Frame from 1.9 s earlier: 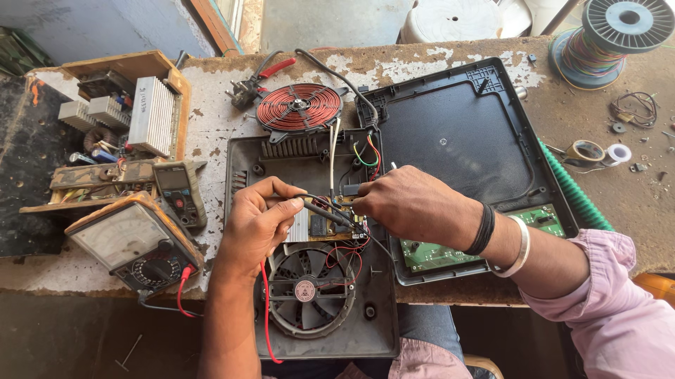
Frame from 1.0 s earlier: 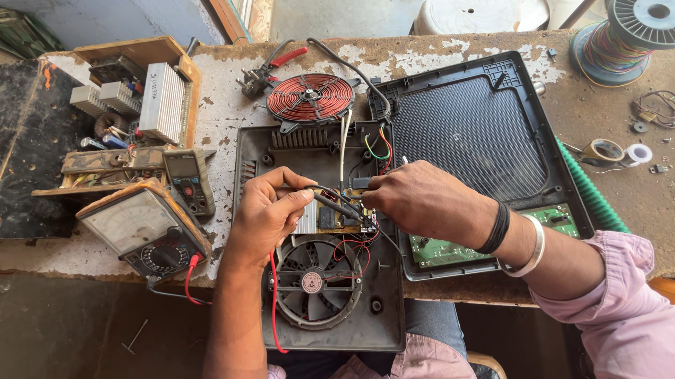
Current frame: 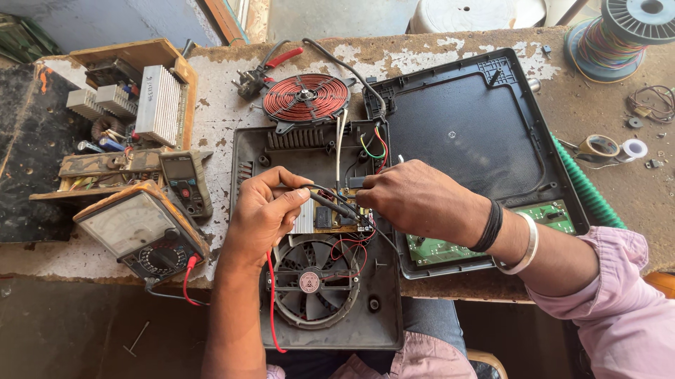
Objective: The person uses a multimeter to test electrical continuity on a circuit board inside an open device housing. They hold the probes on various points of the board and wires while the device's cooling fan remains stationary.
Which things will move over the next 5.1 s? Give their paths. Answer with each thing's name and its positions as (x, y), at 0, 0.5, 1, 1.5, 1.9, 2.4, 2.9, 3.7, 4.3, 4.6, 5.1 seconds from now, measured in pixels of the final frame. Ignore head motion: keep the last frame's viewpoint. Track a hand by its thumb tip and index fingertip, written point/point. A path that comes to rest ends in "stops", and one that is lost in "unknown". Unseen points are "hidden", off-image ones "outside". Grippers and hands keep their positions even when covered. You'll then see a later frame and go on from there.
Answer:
black multimeter probe: (330, 204) (332, 204) (331, 199) (325, 191) (319, 194) (324, 195) stops
yellow-handled tweezers: hidden hidden hidden hidden (365, 196) (368, 197) (369, 192) (371, 190) (378, 185) stops
right hand: (384, 203)/(371, 202) (384, 204)/(369, 200) (382, 196)/(362, 193) (382, 199)/(377, 196) (374, 197)/(363, 192) (387, 198)/(373, 194) (380, 192)/(369, 187) (380, 190)/(369, 184) stops

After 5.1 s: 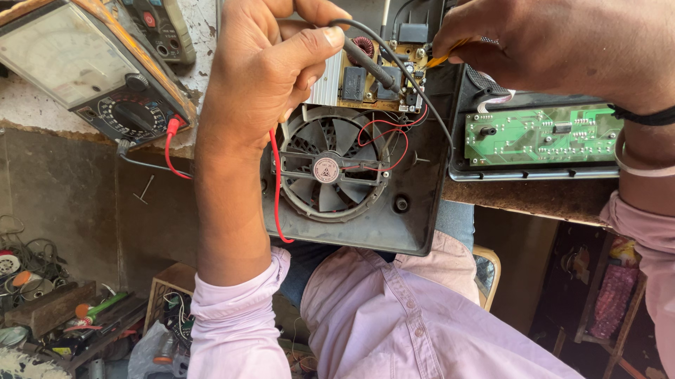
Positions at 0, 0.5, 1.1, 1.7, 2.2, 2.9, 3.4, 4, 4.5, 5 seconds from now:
yellow-handled tweezers: (443, 58) (440, 61) (441, 57) (440, 60) (439, 61) (422, 63) (409, 76) (402, 66) (419, 78) (437, 72)
left hand: (336, 35)/(339, 29) (335, 36)/(337, 28) (333, 34)/(333, 29) (335, 34)/(335, 29) (334, 37)/(338, 28) (331, 36)/(336, 27) (335, 33)/(337, 26) (334, 29)/(329, 42) (331, 29)/(335, 25) (331, 34)/(340, 26)
right hand: (449, 61)/(438, 52) (446, 63)/(437, 55) (450, 57)/(445, 50) (452, 58)/(442, 51) (452, 60)/(435, 55) (442, 71)/(428, 57) (424, 82)/(414, 66) (431, 75)/(417, 61) (433, 81)/(424, 67) (454, 79)/(438, 65)

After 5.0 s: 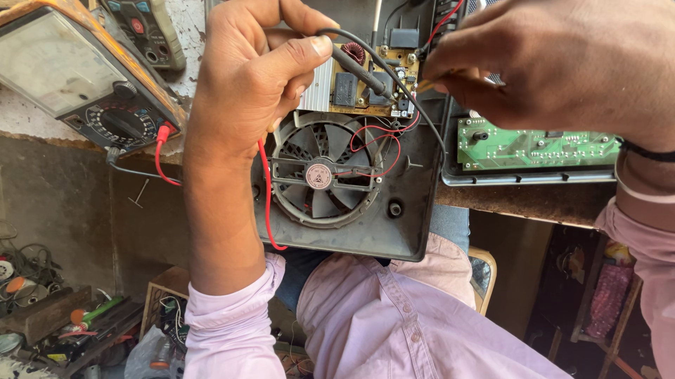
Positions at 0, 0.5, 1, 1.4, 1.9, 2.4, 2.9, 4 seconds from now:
yellow-handled tweezers: (427, 83) (425, 89) (421, 90) (423, 89) (422, 80) hidden hidden (444, 61)
left hand: (321, 47)/(330, 39) (321, 46)/(324, 41) (324, 48)/(326, 37) (318, 50)/(314, 51) (319, 47)/(306, 74) (299, 49)/(293, 60) (298, 51)/(301, 42) (312, 41)/(297, 66)
right hand: (444, 90)/(429, 77) (451, 93)/(429, 80) (438, 97)/(424, 84) (441, 96)/(422, 84) (431, 86)/(419, 79) (424, 89)/(430, 90) (435, 101)/(453, 93) (419, 87)/(417, 72)

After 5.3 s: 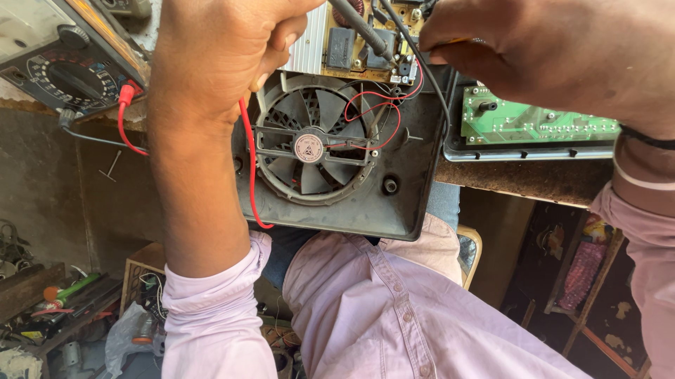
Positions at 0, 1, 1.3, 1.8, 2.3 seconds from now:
yellow-handled tweezers: (454, 41) (467, 30) (470, 30) (463, 31) (457, 36)
left hand: (299, 7)/(285, 36) (295, 1)/(283, 41) (290, 0)/(290, 32) outside/(278, 31) outside/(290, 33)

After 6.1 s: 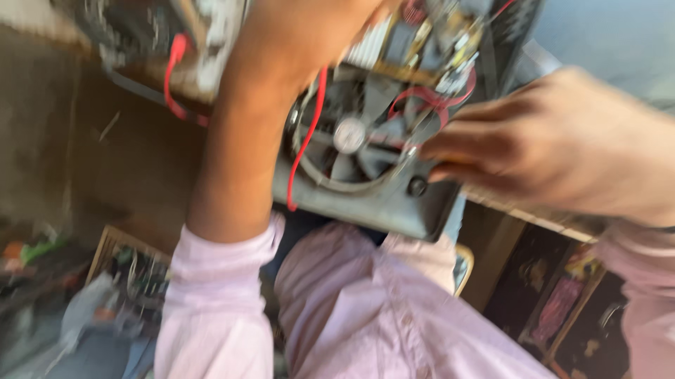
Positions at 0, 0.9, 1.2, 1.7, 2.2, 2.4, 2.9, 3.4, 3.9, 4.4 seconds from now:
yellow-handled tweezers: (456, 164) (459, 193) stops
left hand: outside (407, 15)/(409, 9) (407, 13)/(409, 6) (403, 11)/(408, 4) (409, 7)/outside (412, 6)/outside (409, 5)/outside (411, 8)/outside (412, 4)/outside (411, 0)/outside
right hand: (446, 185)/(434, 157) (450, 209)/(452, 189) (447, 207)/(439, 184) (449, 209)/(440, 180) (449, 205)/(453, 180) (448, 205)/(440, 180) (447, 202)/(434, 180) (443, 202)/(438, 181) (448, 202)/(433, 178) (456, 194)/(450, 178)

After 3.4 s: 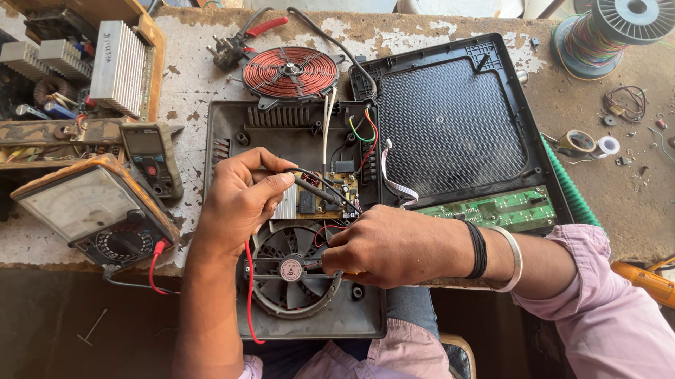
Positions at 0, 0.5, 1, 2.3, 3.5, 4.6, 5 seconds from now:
yellow-handled tweezers: (353, 273) (353, 272) (353, 271) (349, 270) (355, 274) (360, 267) (408, 310)
right hand: (348, 282)/(339, 269) (353, 281)/(335, 268) (354, 274)/(344, 265) (351, 270)/(344, 264) (356, 262)/(348, 264) (355, 281)/(345, 265) (401, 346)/(384, 347)

